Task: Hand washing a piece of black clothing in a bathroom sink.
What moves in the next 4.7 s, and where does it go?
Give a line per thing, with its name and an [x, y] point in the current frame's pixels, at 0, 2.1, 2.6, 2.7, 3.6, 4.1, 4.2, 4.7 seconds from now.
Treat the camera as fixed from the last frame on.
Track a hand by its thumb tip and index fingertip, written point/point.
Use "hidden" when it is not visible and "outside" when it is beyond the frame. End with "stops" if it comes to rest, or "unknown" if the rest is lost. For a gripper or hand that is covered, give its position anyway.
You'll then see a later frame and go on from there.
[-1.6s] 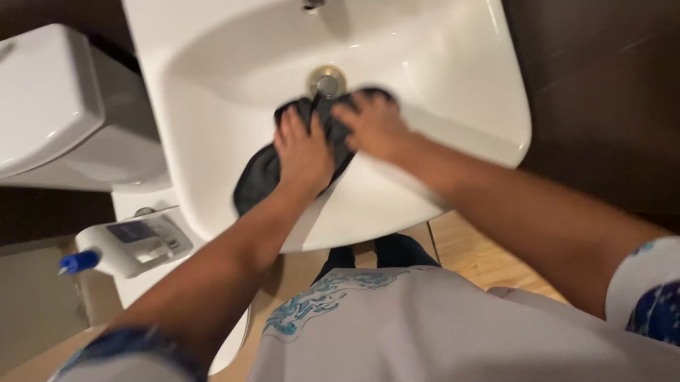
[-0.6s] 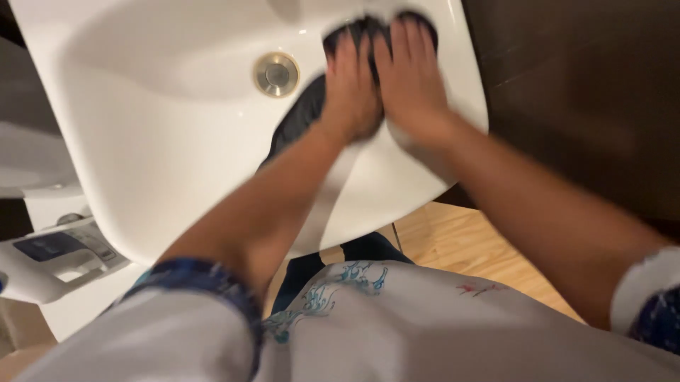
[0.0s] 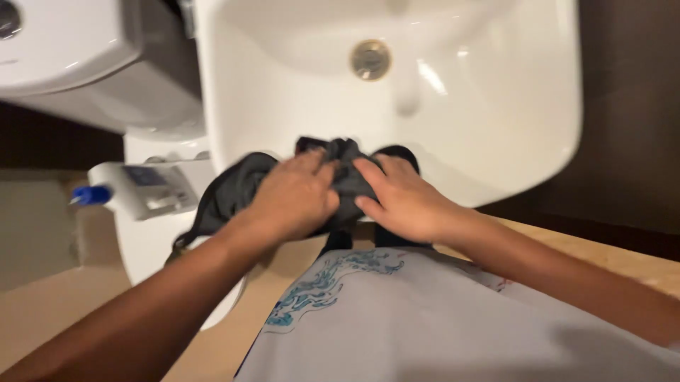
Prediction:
black cloth: [319, 186] outside outside outside [392, 103] [439, 64] [449, 55] [511, 3]
left hand: [328, 191]/[330, 161] outside outside outside [407, 110]/[406, 81] unknown
right hand: [364, 200]/[361, 157] outside outside unknown

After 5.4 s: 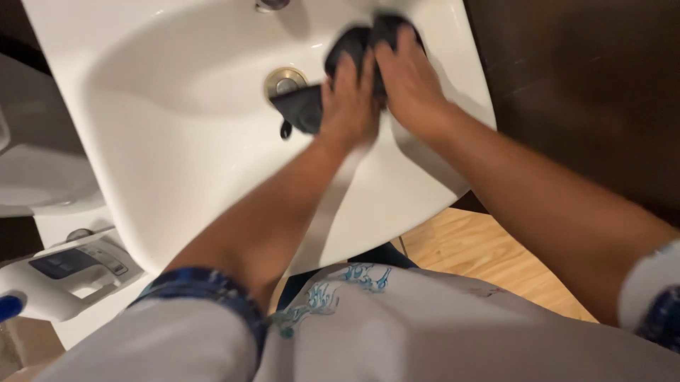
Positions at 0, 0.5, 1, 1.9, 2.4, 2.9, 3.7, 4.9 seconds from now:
black cloth: [356, 72] [361, 155] [376, 71] [385, 98] [291, 129] [248, 117] [247, 169] [220, 82]
left hand: [383, 104]/[368, 54] [377, 178]/[394, 146] [394, 104]/[385, 43] [416, 134]/[419, 79] [323, 151]/[314, 109] [258, 144]/[231, 101] [269, 189]/[250, 154] [240, 117]/[215, 76]
right hand: [391, 83]/[383, 56] [416, 155]/[409, 144] [411, 63]/[398, 37] [431, 111]/[417, 89] [343, 148]/[334, 127] [287, 129]/[281, 102] [278, 164]/[292, 148] [246, 102]/[238, 68]

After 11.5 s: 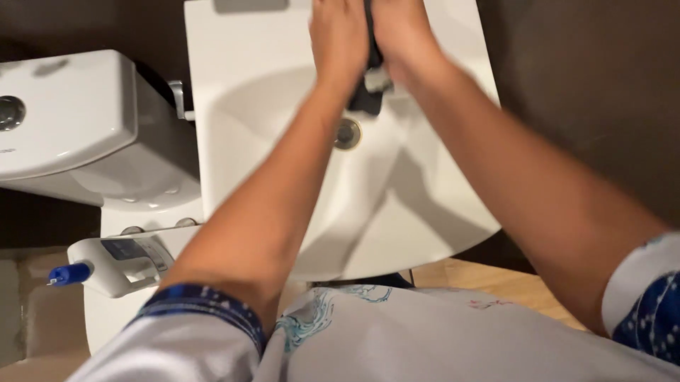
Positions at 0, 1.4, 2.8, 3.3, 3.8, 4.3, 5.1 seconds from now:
black cloth: [369, 48] [433, 50] [411, 125] [380, 217] [327, 133] [399, 192] [399, 194]
left hand: outside [460, 32]/[452, 30] [430, 141]/[433, 99] [388, 238]/[387, 197] [345, 156]/[346, 118] [420, 225]/[421, 180] [406, 213]/[421, 187]
right hand: outside [474, 47]/[472, 13] [441, 144]/[430, 129] [427, 228]/[404, 217] [366, 148]/[362, 125] [440, 204]/[433, 185] [441, 219]/[430, 204]

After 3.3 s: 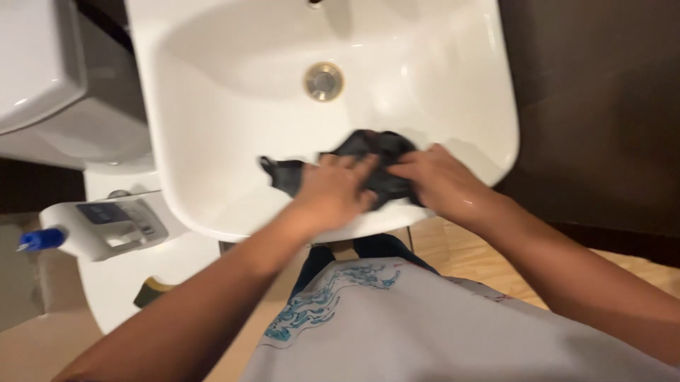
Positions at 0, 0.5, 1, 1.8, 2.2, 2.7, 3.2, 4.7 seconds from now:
black cloth: [361, 168] [304, 74] [384, 139] [383, 142] [351, 87] [246, 143] [267, 173] [296, 103]
left hand: [371, 191]/[371, 146] [326, 101]/[324, 55] [406, 176]/[409, 125] [390, 163]/[408, 133] [365, 117]/[368, 68] [247, 151]/[244, 110] [282, 195]/[270, 150] [312, 116]/[299, 76]
right hand: [412, 179]/[388, 167] [349, 92]/[344, 64] [429, 152]/[422, 130] [430, 169]/[418, 152] [391, 107]/[382, 88] [286, 160]/[276, 128] [312, 180]/[302, 171] [339, 118]/[333, 93]

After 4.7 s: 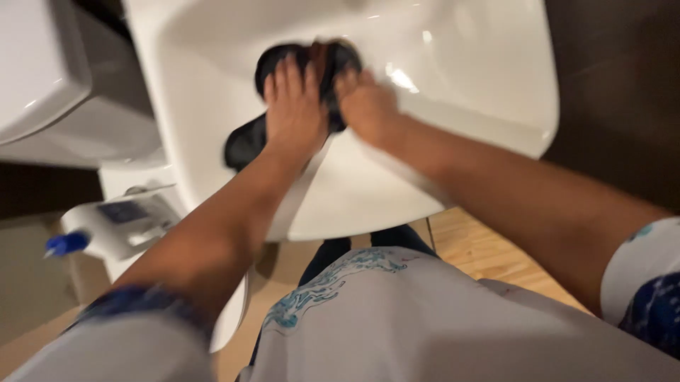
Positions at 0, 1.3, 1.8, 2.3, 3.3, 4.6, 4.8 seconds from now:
black cloth: [308, 93] [340, 81] [270, 142] [273, 128] [293, 56] [268, 185] [238, 134]
left hand: [326, 106]/[310, 64] [367, 102]/[353, 57] [291, 153]/[273, 113] [289, 125]/[288, 103] [298, 84]/[287, 38] [268, 206]/[256, 176] [227, 132]/[206, 103]
right hand: [355, 106]/[346, 80] [384, 94]/[381, 63] [321, 160]/[305, 136] [333, 129]/[321, 117] [318, 88]/[305, 72] [300, 199]/[283, 177] [261, 126]/[251, 106]

